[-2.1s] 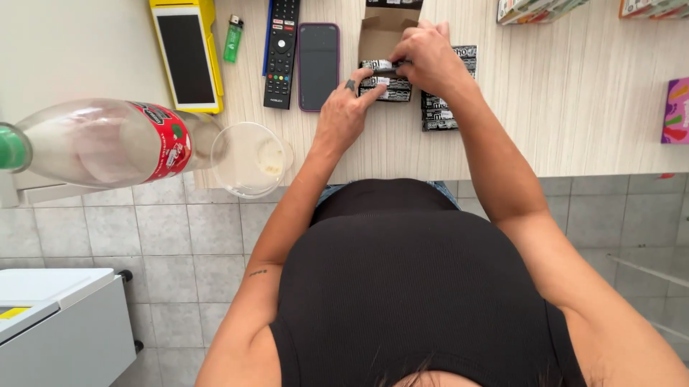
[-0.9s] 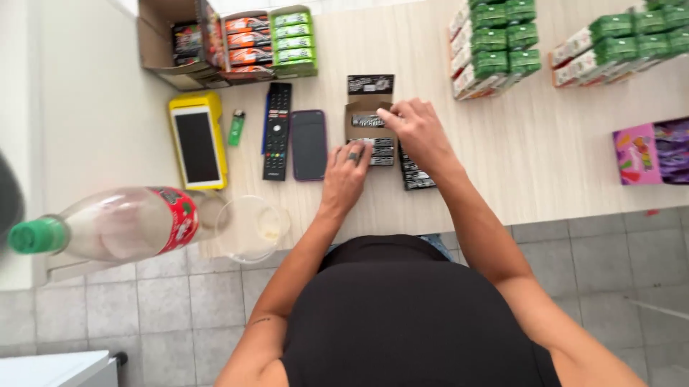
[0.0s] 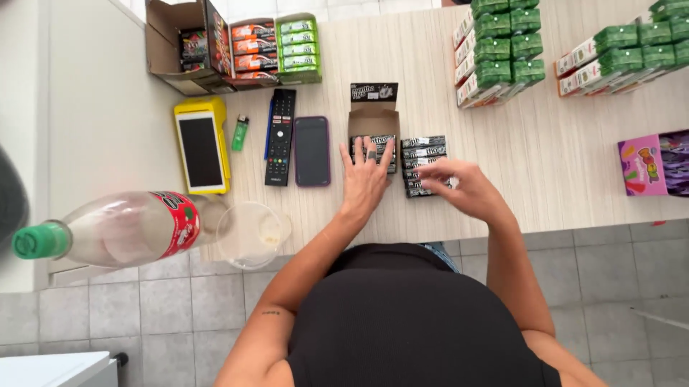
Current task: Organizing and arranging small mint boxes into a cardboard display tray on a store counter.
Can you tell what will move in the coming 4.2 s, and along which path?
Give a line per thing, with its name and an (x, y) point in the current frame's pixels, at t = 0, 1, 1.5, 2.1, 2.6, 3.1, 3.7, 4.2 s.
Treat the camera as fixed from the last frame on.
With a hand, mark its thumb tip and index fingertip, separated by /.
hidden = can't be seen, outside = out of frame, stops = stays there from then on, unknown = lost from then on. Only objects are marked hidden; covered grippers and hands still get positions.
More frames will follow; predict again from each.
black Mentos roll: (423, 142) (424, 132) (372, 123) (375, 128) stops
black Mentos roll: (424, 153) (424, 153) (424, 153) (424, 153) (426, 115) (373, 116) stops
black Mentos roll: (423, 162) (423, 162) (423, 162) (423, 162) (423, 162) (423, 162) (423, 162) (429, 140)
left hand: (386, 184)/(390, 141) (378, 164)/(395, 142) (379, 166)/(385, 141) (376, 160)/(393, 137) (374, 167)/(383, 135) (378, 171)/(383, 134) (375, 168)/(385, 136) (370, 184)/(374, 162)
right hand: (422, 186)/(414, 175) (425, 141)/(428, 131) (373, 127)/(371, 113) (438, 160)/(435, 141) (440, 121)/(443, 111) (405, 117)/(379, 103) (421, 158)/(422, 143) (437, 141)/(438, 140)

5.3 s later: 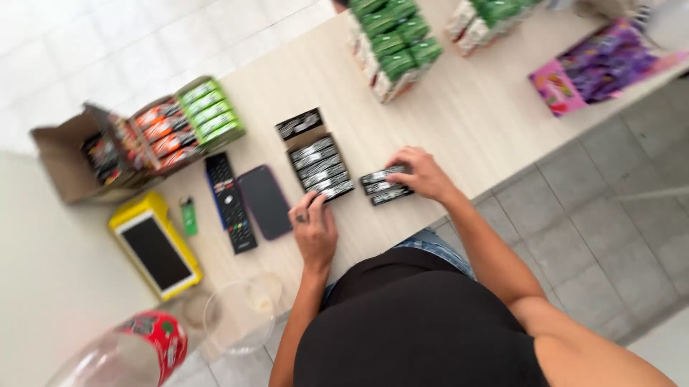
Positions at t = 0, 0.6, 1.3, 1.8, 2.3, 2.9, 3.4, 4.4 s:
black Mentos roll: (382, 175) (329, 181) (327, 183) (327, 183) (327, 183) (327, 183) (327, 183) hidden
black Mentos roll: (386, 186) (385, 186) (384, 185) (370, 158) (319, 175) (322, 171) (322, 171) hidden
black Mentos roll: (391, 196) (391, 196) (391, 196) (391, 196) (391, 196) (379, 175) (307, 161) hidden
left hand: (325, 206)/(324, 196) (327, 210)/(318, 189) (327, 208)/(327, 188) (325, 209)/(326, 189) (320, 209)/(324, 189) (320, 209)/(316, 186) (311, 208)/(308, 187) (327, 206)/(290, 175)
right hand: (384, 178)/(386, 169) (331, 182)/(329, 176) (390, 205)/(386, 182) (368, 169)/(369, 153) (332, 172)/(319, 175) (392, 174)/(383, 167) (333, 153)/(319, 143) (324, 197)/(326, 141)

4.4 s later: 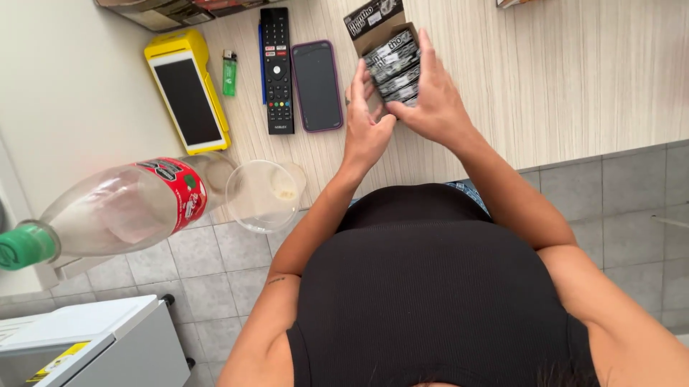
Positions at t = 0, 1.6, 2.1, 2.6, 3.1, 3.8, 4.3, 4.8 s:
black Mentos cardboard display tray: (392, 59) outside outside outside outside outside outside hidden
orange and black gum display box: outside outside outside outside outside (403, 61) (406, 89) (382, 107)
left hand: (390, 114)/(361, 61) (392, 16)/outside (398, 68)/(392, 20) (386, 58)/(386, 29) (389, 58)/(393, 36) (407, 131)/(422, 123) (386, 109)/(401, 98) (355, 103)/(366, 88)

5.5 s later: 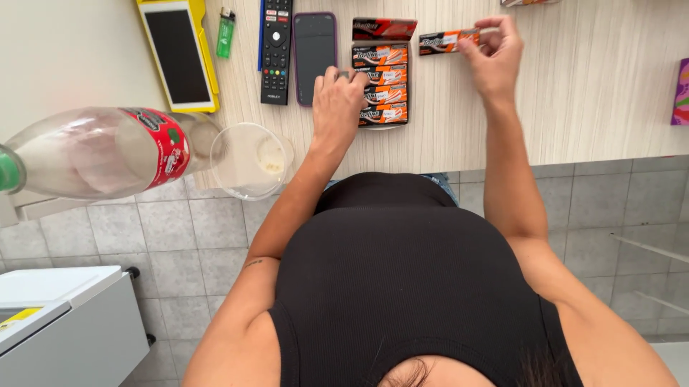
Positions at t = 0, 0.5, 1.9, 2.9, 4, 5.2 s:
orange and black gum pack: (381, 76) (416, 90) (447, 61) stops
orange and black gum pack: (383, 96) hidden (397, 113) (445, 82) stops
orange and black gum pack: hidden hidden hidden hidden (417, 115) (442, 102)
left hand: (359, 101)/(362, 87) (399, 94)/(393, 88) (383, 113)/(388, 110) (359, 103)/(363, 88) (405, 122)/(395, 114) (416, 105)/(414, 97)
right hand: (459, 38)/(475, 27) (421, 103)/(427, 81) (437, 94)/(440, 88) (457, 75)/(472, 70) (432, 120)/(442, 100) (428, 101)/(432, 86)

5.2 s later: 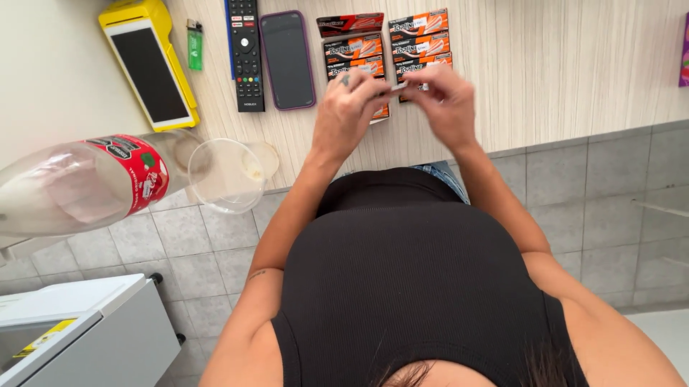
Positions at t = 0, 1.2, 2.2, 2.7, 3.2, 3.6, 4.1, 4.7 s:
orange and black gum pack: (396, 88) (419, 18) stops
orange and black gum pack: hidden (357, 46) (408, 75) (437, 65) (458, 28) (457, 34) (457, 30) (422, 47)
left hand: (390, 97)/(387, 89) (346, 57)/(344, 43) (390, 109)/(390, 75) (343, 77)/(374, 74) (308, 83)/(339, 83) (312, 82)/(341, 81) (305, 85)/(328, 85) (338, 86)/(347, 60)
right hand: (402, 91)/(404, 76) (426, 14)/outside (420, 71)/(425, 47) (444, 63)/(432, 51) (461, 54)/(456, 49) (453, 66)/(457, 52) (476, 39)/(492, 25) (432, 41)/(452, 34)

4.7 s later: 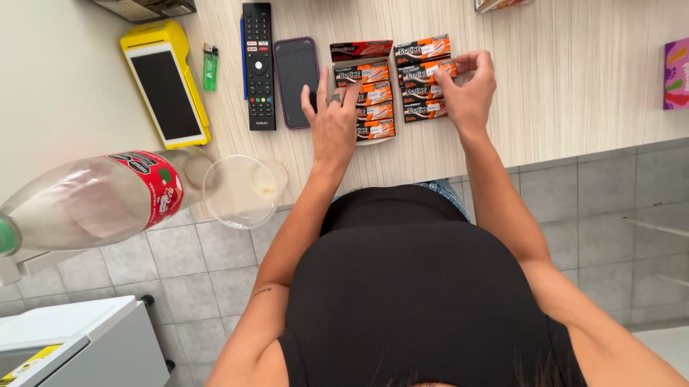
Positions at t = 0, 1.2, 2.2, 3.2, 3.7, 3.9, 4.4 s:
orange and black gum pack: (368, 94) (421, 98) (428, 90) stops
orange and black gum pack: hidden hidden (367, 72) (433, 110) (446, 112) stops
orange and black gum pack: hidden hidden hidden (374, 113) (428, 108) (443, 60) (429, 49)
left hand: (349, 109)/(358, 85) (400, 113)/(399, 100) (336, 92)/(350, 91) (359, 125)/(363, 89) (417, 117)/(415, 94) (441, 107)/(422, 61) (452, 90)/(408, 42)
right hand: (438, 69)/(457, 62) (433, 97)/(436, 78) (440, 91)/(454, 81) (449, 103)/(473, 103) (438, 109)/(442, 95) (472, 48)/(491, 41) (447, 37)/(454, 33)

